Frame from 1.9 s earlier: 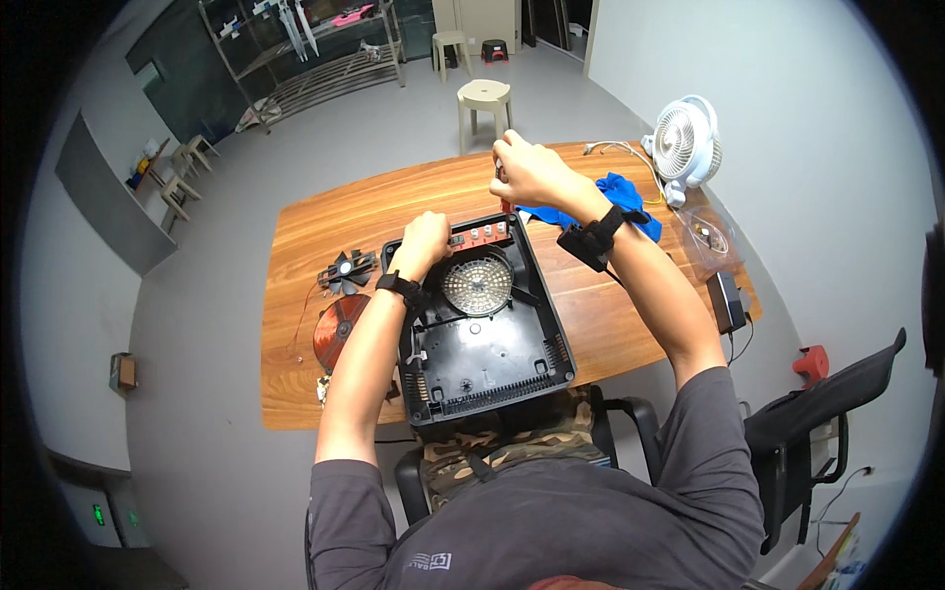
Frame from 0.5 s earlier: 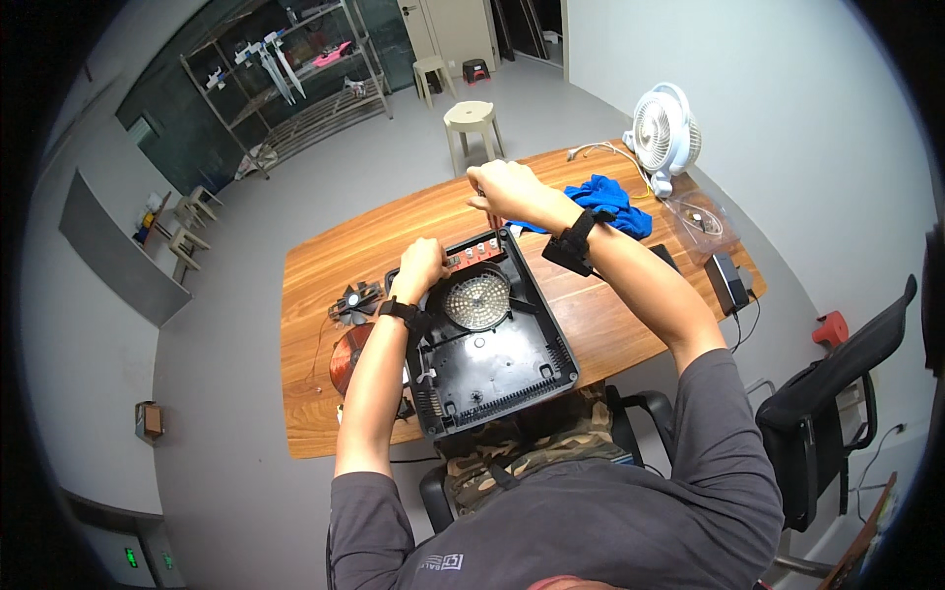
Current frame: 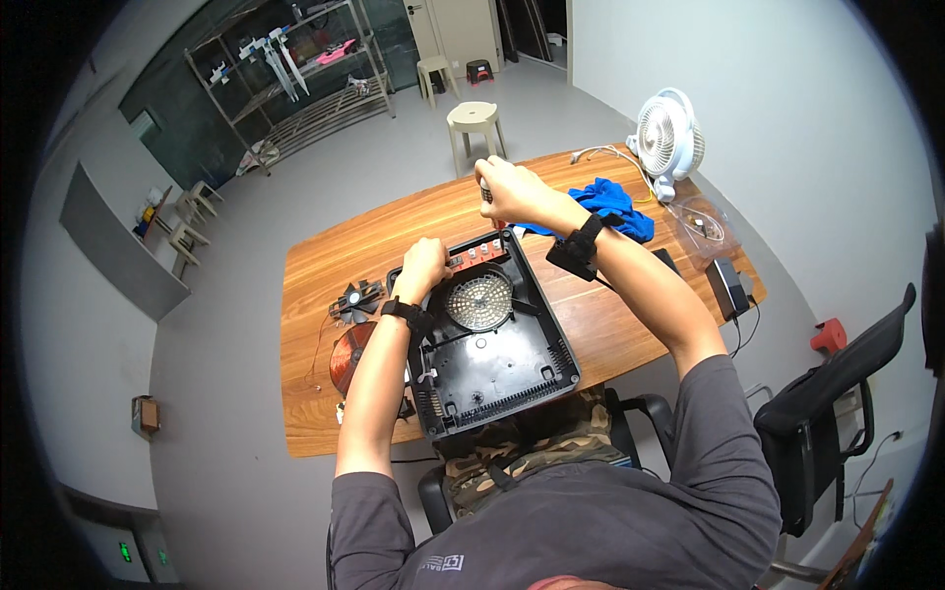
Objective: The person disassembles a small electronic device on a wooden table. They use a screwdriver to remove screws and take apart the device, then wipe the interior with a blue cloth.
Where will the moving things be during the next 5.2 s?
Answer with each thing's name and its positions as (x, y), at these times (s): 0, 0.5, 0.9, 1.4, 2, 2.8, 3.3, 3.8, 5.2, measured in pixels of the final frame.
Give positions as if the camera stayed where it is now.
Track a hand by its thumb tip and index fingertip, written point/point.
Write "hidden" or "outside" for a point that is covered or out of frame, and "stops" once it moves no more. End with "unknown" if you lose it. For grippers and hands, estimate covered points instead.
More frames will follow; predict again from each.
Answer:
red-handled screwdriver: (495, 218) (493, 219) (494, 217) (493, 217) (492, 215) (465, 218) (441, 222) (457, 218) (505, 200)
right hand: (484, 203)/(484, 182) (487, 201)/(484, 181) (487, 199)/(483, 179) (490, 196)/(481, 178) (487, 199)/(484, 176) (460, 198)/(465, 174) (435, 207)/(441, 179) (454, 200)/(459, 173) (502, 180)/(508, 161)

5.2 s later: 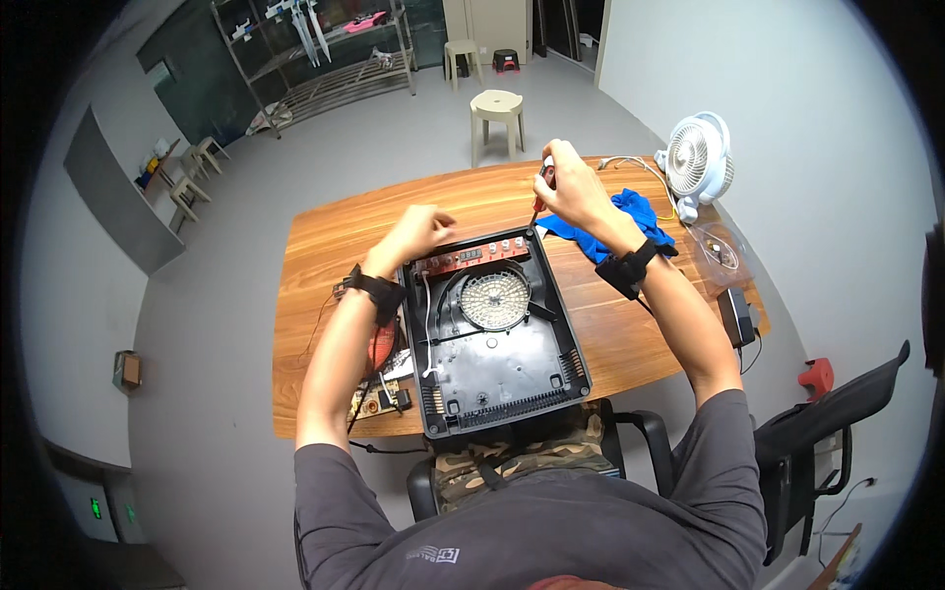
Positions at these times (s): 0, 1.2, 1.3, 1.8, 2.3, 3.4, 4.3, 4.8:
red-handled screwdriver: (540, 199) (531, 205) (531, 205) (530, 205) (528, 205) (516, 204) stops
left hand: (449, 231)/(447, 222) (469, 262)/(471, 249) (469, 263)/(471, 250) (469, 263)/(471, 252) (467, 263)/(470, 251) stops
right hand: (541, 178)/(550, 159) (526, 185)/(536, 170) (525, 185)/(536, 170) (525, 187)/(533, 169) (517, 189)/(521, 171) (498, 179)/(509, 175) (499, 182)/(511, 168) (500, 182)/(502, 180)

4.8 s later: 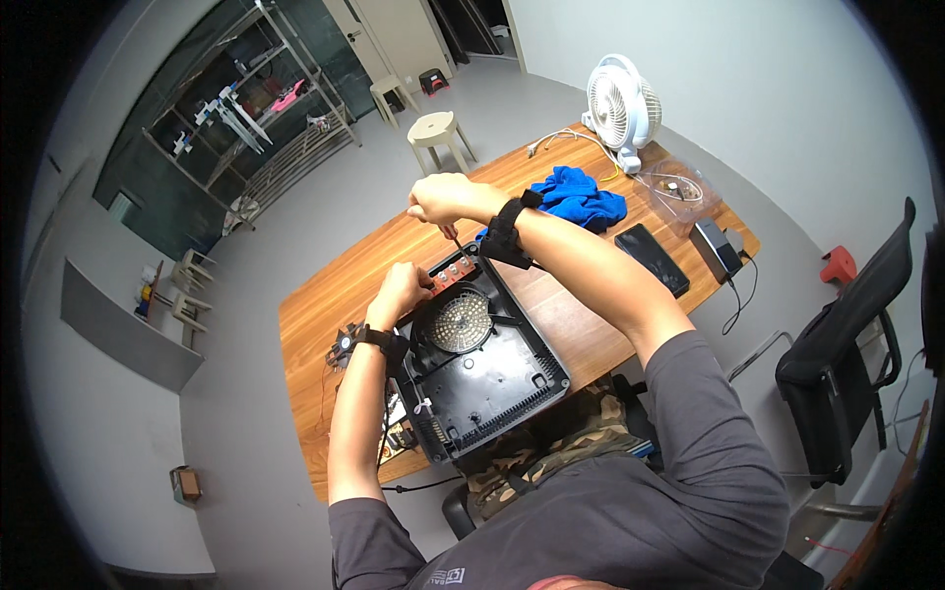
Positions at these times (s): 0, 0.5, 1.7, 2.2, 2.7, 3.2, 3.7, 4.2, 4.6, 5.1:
right hand: (423, 216)/(426, 212) (428, 217)/(424, 199) (425, 213)/(431, 196) (430, 212)/(423, 192) (431, 214)/(420, 193) (431, 211)/(419, 196) (431, 210)/(419, 188) (433, 214)/(421, 192) (434, 210)/(421, 189) (426, 208)/(415, 184)

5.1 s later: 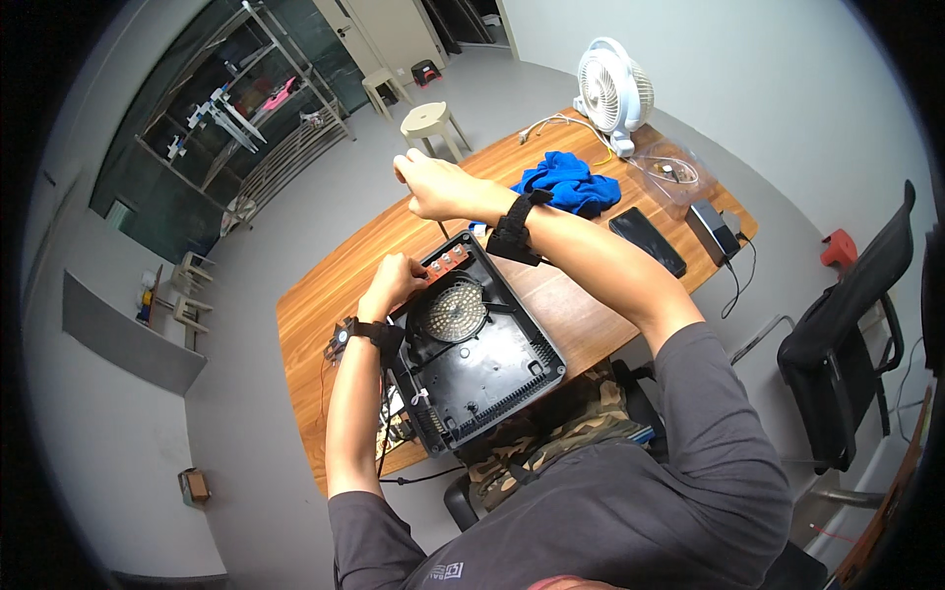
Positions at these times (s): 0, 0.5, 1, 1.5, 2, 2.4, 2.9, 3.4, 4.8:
red-handled screwdriver: (431, 208) (386, 236) (347, 258) (451, 208) (535, 242) (540, 250) (537, 252) (516, 272) (516, 272)
long red circuit board with white cable: (436, 270) (436, 270) (436, 270) (436, 270) (436, 270) (436, 270) (434, 273) (433, 274) (339, 289)
left hand: (425, 282)/(423, 272) (416, 273)/(410, 263) (389, 280)/(387, 276) (333, 319)/(335, 316) (336, 320)/(337, 323) (332, 317)/(334, 316) (387, 311)/(381, 306) (391, 319)/(385, 297) (308, 330)/(303, 315)
right hand: (416, 198)/(405, 174) (384, 214)/(370, 197) (365, 226)/(352, 208) (453, 176)/(449, 151) (522, 226)/(516, 199) (525, 238)/(520, 212) (522, 243)/(511, 216) (471, 250)/(461, 233) (377, 266)/(365, 249)

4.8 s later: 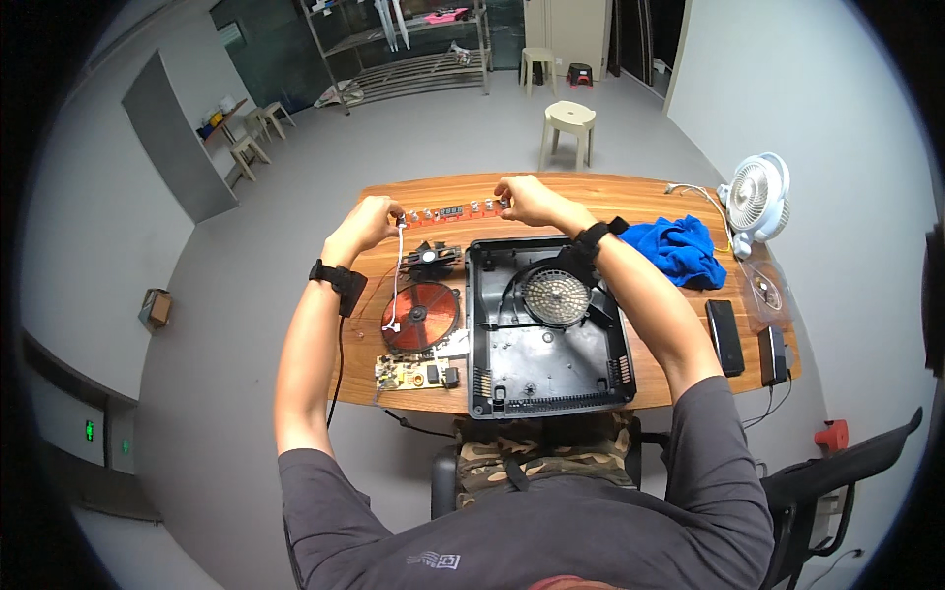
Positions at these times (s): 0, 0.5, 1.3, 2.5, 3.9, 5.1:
long red circuit board with white cable: (452, 214) (423, 225) (430, 234) stops
blue cloth: (676, 251) (676, 251) (676, 251) (668, 250) (615, 262) (612, 263)
left hand: (397, 232)/(399, 216) (379, 238)/(383, 227) (390, 247)/(396, 234) (523, 352)/(557, 292) (524, 373)/(566, 312) (522, 374)/(566, 311)
right hand: (501, 216)/(497, 194) (467, 220)/(464, 215) (478, 229)/(474, 226) (652, 264)/(657, 234) (582, 278)/(575, 251) (582, 279)/(572, 257)

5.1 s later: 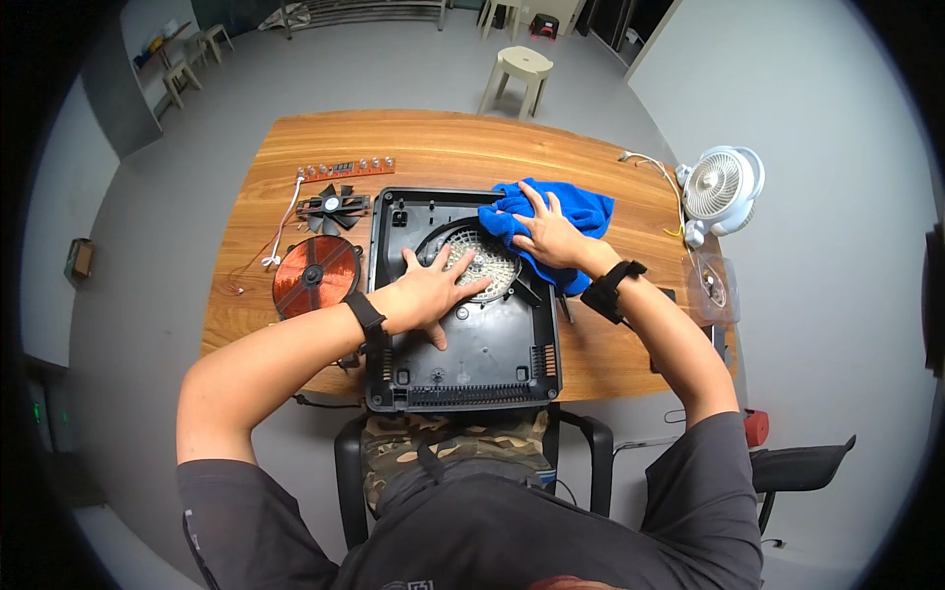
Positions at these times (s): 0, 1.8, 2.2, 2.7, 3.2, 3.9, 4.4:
blue cloth: (549, 229) (562, 243) (494, 211) (499, 224) (465, 212) (472, 230) (473, 208)
right hand: (512, 242)/(504, 216) (546, 272)/(542, 258) (485, 206)/(481, 176) (470, 238)/(459, 213) (445, 208)/(441, 186) (427, 224)/(423, 216) (415, 236)/(396, 223)

